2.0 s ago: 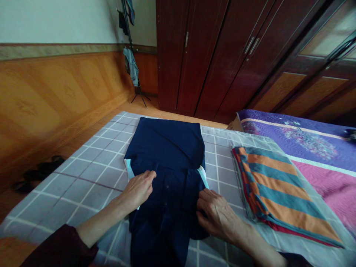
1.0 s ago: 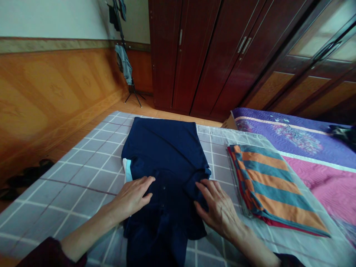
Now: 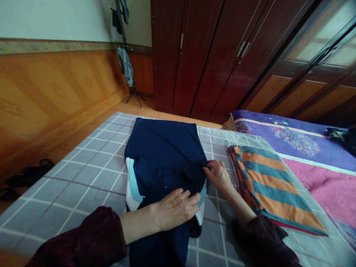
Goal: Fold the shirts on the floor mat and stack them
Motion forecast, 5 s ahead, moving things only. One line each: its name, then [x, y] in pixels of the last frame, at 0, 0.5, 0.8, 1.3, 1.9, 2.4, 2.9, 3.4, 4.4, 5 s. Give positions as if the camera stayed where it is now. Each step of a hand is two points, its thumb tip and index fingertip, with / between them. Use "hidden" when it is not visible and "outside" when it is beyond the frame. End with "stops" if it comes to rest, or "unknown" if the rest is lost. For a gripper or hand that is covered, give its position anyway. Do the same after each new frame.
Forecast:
navy blue polo shirt: [165, 180] [165, 178] [167, 182] [167, 181] [168, 186] [167, 182] [168, 141] [167, 140] [168, 175] [148, 173]
left hand: [191, 207]/[194, 208] [184, 208]/[185, 207] [155, 180]/[155, 168] [155, 177]/[158, 179] [150, 183]/[153, 165] [131, 207]/[149, 205] [147, 129]/[148, 129] [140, 148]/[140, 142] [149, 174]/[151, 157] [131, 176]/[140, 167]
right hand: [206, 166]/[206, 168] [195, 172]/[197, 160] [182, 191]/[183, 172] [178, 194]/[179, 176] [180, 200]/[180, 180] [200, 220]/[188, 217] [191, 127]/[190, 132] [202, 154]/[199, 147] [203, 173]/[207, 167] [171, 157]/[168, 154]

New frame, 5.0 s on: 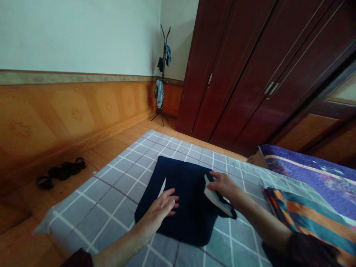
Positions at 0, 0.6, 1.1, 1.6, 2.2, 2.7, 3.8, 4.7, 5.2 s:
navy blue polo shirt: [182, 199] [173, 192] [170, 188] [168, 193] [172, 190] [170, 193] [166, 200] [166, 201] [170, 202]
left hand: [173, 198]/[174, 190] [159, 188]/[155, 177] [164, 161]/[164, 164] [175, 177]/[177, 165] [169, 234]/[173, 208] [146, 223]/[159, 209] [164, 162]/[163, 162] [138, 203]/[136, 209] [155, 223]/[162, 207]
right hand: [207, 186]/[203, 182] [173, 240]/[169, 215] [171, 223]/[163, 220] [180, 231]/[169, 225] [194, 231]/[184, 228] [194, 232]/[182, 229] [159, 256]/[163, 218] [174, 176]/[177, 166] [163, 173]/[164, 163]

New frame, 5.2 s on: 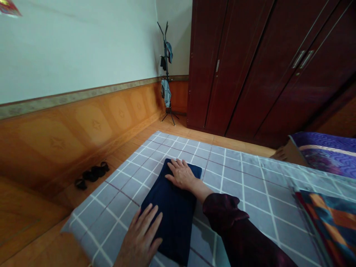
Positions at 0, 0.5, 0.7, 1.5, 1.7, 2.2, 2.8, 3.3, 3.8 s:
navy blue polo shirt: [172, 208] [171, 197] [173, 202] [207, 227] [211, 230] [208, 231] [201, 224] [203, 229] outside
left hand: [157, 231]/[163, 213] [123, 233]/[146, 219] [139, 237]/[156, 226] [171, 216]/[167, 216] [173, 202]/[167, 204] [169, 196]/[172, 192] [186, 175]/[181, 165] [180, 193]/[176, 189] [270, 193]/[259, 176]
right hand: [165, 177]/[167, 165] [167, 245]/[163, 212] [191, 235]/[191, 243] outside outside outside [225, 243]/[241, 219] [242, 247]/[248, 254] outside

